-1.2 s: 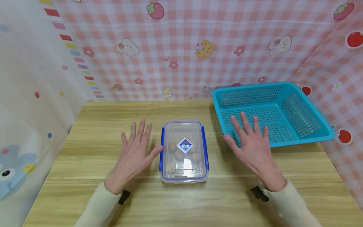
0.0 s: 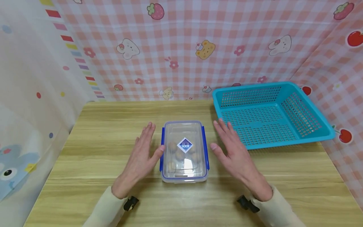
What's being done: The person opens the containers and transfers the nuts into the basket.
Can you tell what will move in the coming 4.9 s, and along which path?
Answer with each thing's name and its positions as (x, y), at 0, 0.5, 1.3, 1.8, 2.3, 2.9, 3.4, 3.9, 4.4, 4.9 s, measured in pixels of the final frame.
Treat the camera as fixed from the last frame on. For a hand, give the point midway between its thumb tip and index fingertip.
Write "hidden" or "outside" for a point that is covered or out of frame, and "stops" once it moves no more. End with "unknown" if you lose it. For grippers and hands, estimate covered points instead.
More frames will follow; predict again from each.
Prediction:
left hand: (159, 133) (160, 134) (166, 139) stops
right hand: (211, 131) (204, 136) (201, 136) (202, 135) (201, 134) (202, 134) (203, 133) (204, 133) stops

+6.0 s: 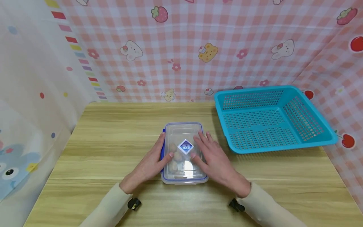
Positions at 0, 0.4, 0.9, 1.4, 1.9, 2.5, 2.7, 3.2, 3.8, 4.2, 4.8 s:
left hand: (168, 141) (168, 141) (168, 140) (166, 137) (164, 135) (163, 136) (161, 137) (157, 135) (159, 137) stops
right hand: (192, 144) (187, 149) stops

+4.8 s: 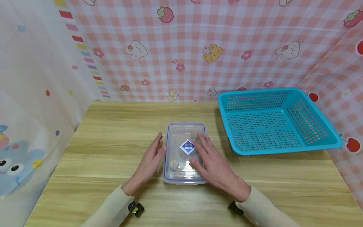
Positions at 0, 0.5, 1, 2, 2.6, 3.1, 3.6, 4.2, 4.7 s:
clear plastic lid with blue seal: (186, 152) (186, 152) (186, 152) (186, 152) (186, 150) (186, 148) (186, 142) (187, 136) (187, 137)
left hand: (163, 137) (166, 140) (167, 143) (167, 147) (166, 145) (165, 143) stops
right hand: (191, 148) (197, 143) (202, 142) (202, 146) (202, 145) (204, 144) (207, 140) (211, 137) (210, 142)

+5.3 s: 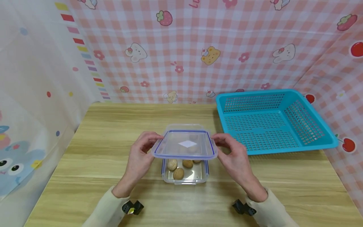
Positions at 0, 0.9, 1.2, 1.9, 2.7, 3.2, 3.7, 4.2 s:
clear plastic lid with blue seal: (185, 143) (181, 140) (175, 141) (155, 143) (134, 148) (124, 152) (118, 156) (119, 159)
left hand: (163, 141) (156, 135) (151, 135) (133, 136) (114, 142) (107, 145) (102, 147) (103, 149)
right hand: (209, 142) (206, 136) (200, 137) (180, 140) (156, 145) (146, 149) (140, 153) (139, 156)

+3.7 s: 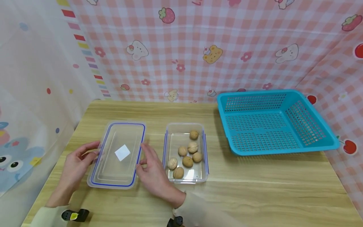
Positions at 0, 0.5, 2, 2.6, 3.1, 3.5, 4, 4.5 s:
left hand: (102, 145) (103, 147) (105, 145) (115, 142) (138, 147) (154, 152) (163, 153) (166, 148)
right hand: (140, 152) (139, 155) (136, 159) (151, 155) (171, 153) (175, 155) (177, 165) (175, 170)

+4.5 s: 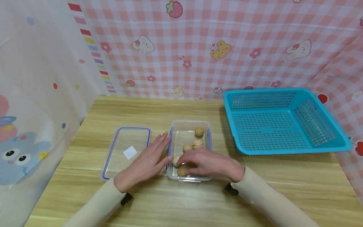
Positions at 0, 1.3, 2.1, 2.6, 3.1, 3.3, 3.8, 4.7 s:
brown walnut: (183, 171) (183, 172) (189, 161) (214, 147) (243, 131) (251, 127) (254, 126) (250, 131)
right hand: (180, 167) (180, 170) (186, 158) (211, 147) (239, 131) (245, 126) (248, 125) (244, 129)

